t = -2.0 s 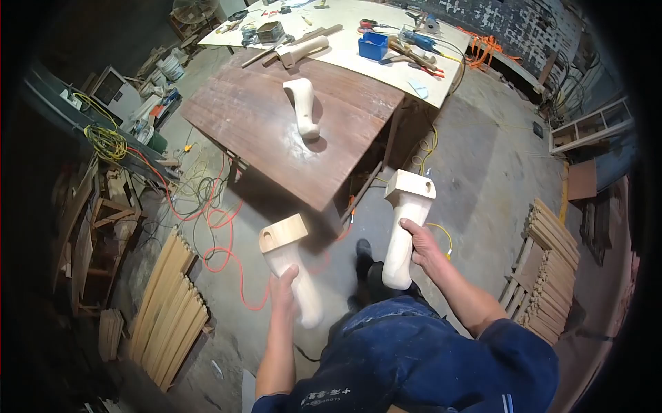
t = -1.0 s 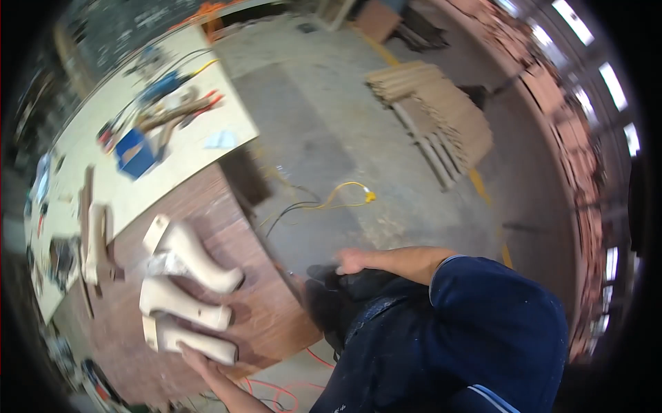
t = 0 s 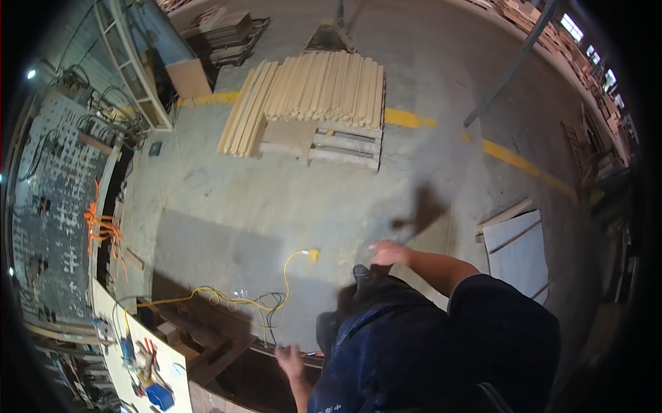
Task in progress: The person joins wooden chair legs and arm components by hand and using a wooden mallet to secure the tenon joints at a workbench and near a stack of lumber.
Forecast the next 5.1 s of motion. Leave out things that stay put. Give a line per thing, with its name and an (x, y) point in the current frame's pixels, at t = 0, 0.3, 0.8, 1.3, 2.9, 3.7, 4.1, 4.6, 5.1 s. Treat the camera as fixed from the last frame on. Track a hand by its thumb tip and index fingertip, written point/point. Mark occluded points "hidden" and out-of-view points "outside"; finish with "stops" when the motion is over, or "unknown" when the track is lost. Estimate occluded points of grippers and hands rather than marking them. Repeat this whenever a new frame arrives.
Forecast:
long curved wooden rail: hidden hidden hidden hidden (366, 98) (389, 146) (340, 292) outside outside
long curved wooden rail: hidden hidden hidden hidden (371, 95) (391, 142) (330, 251) (174, 407) outside
left hand: (293, 346)/(286, 345) (307, 283)/(281, 275) (321, 171)/(304, 172) (364, 125)/(351, 119) (381, 125)/(369, 125) (433, 155)/(411, 164) (415, 276)/(385, 283) outside outside
right hand: (373, 265)/(371, 254) (405, 227)/(408, 221) (392, 178)/(398, 178) (364, 119)/(369, 120) (371, 116)/(369, 120) (407, 155)/(401, 165) (364, 247)/(357, 258) (266, 409)/(241, 405) outside

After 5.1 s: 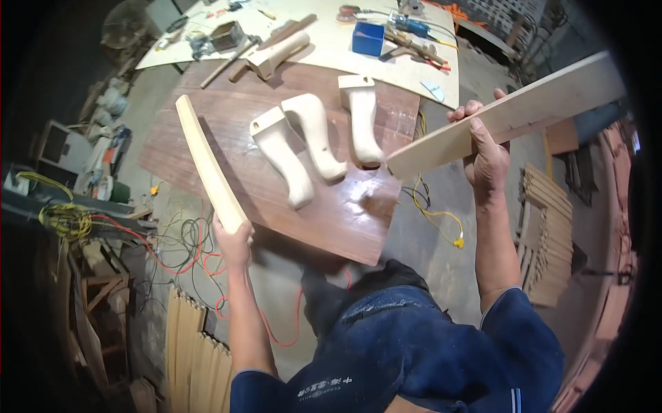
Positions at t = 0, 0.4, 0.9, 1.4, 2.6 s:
long curved wooden rail: (208, 165) (213, 132) stops
long curved wooden rail: (507, 117) (437, 107) (418, 42) (311, 88) (439, 60)
left hand: (252, 225)/(232, 208) (237, 183)/(221, 168) (289, 117)/(277, 90) (290, 73)/(300, 75) (395, 80)/(400, 88)
right hand: (475, 121)/(493, 92) (409, 104)/(440, 68) (372, 123)/(387, 93) (312, 161)/(339, 122) (484, 31)/(480, 29)

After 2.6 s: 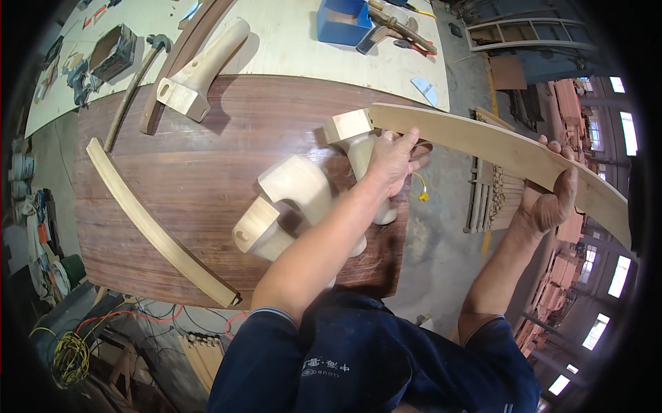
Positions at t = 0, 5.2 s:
curved wooden chair leg: (362, 155) (371, 176)
left hand: (417, 128)/(417, 131) (377, 190)/(353, 164)

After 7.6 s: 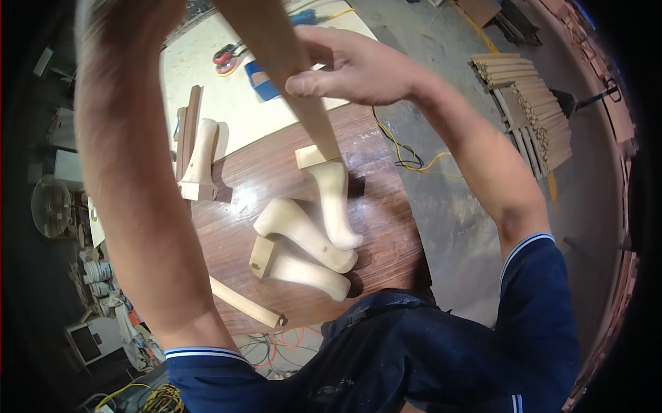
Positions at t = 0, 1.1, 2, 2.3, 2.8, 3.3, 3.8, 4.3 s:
curved wooden chair leg: (333, 193) (369, 43) (315, 265) (323, 277) (328, 247) (327, 192) (326, 193) (325, 182)
long curved wooden rail: (271, 46) (256, 8) outside outside (206, 117) (189, 223) (217, 248) (219, 244)
wooden mallet: hidden (293, 30) hidden hidden (458, 94) (373, 189) (371, 176) (371, 176)
right hand: (297, 80)/(282, 58) (332, 60)/(337, 61) unknown

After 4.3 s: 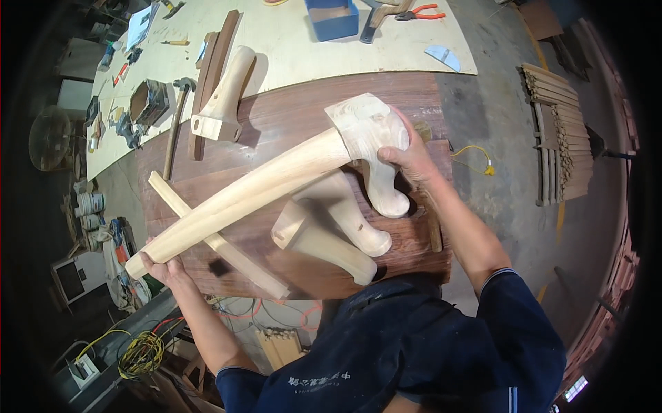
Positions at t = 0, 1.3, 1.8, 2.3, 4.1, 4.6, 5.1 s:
curved wooden chair leg: (378, 150) (347, 126) (338, 124) (332, 108) (337, 101) (337, 101) (322, 108)
long curved wooden rail: (236, 200) (213, 202) (207, 205) (208, 201) (206, 195) (213, 188) (217, 186)
wooden mallet: (425, 150) (417, 168) (430, 162) (423, 159) (424, 138) (421, 132) (419, 160)
left hand: (141, 247)/(149, 238) (130, 231)/(138, 231) (127, 241)/(137, 233) (140, 248)/(149, 236) (144, 244)/(155, 229) (153, 237)/(165, 223) (175, 232)/(187, 220)
right hand: (378, 156)/(389, 106) (415, 182)/(420, 174) (424, 199)/(426, 160) (421, 196)/(425, 155) (424, 170)/(422, 132) (423, 163)/(419, 128) (418, 179)/(417, 168)

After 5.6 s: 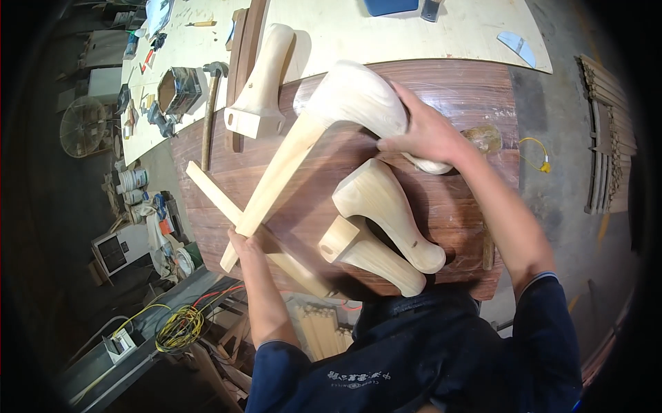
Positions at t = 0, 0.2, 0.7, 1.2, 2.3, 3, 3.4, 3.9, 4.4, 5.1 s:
curved wooden chair leg: (378, 108) (375, 111) (412, 178) (422, 252) (516, 257) (472, 263) (456, 252) (447, 279) (450, 316) (445, 317)
curved wooden chair leg: (370, 257) (370, 257) (370, 257) (370, 257) (370, 257) (366, 253) (360, 264) (344, 263) (230, 310) (211, 328)
long curved wooden rail: (275, 181) (277, 184) (261, 221) (265, 253) (253, 183) (323, 241) (305, 243) (281, 263) (280, 257) (275, 265)
left hand: (233, 223)/(238, 214) (231, 229)/(238, 218) (266, 204)/(274, 195) (345, 228)/(348, 211) (326, 260)/(279, 245) (366, 241)/(366, 234) (365, 256)/(365, 249) (345, 257)/(343, 245) (235, 303)/(225, 300) (221, 319)/(200, 318)
right hand: (380, 147)/(393, 88) (371, 140)/(375, 75) (395, 226)/(421, 139) (400, 275)/(425, 213) (546, 273)/(531, 219) (484, 265)/(477, 231) (465, 247)/(489, 215) (371, 255)/(337, 232) (421, 280)/(382, 260) (413, 280)/(372, 272)

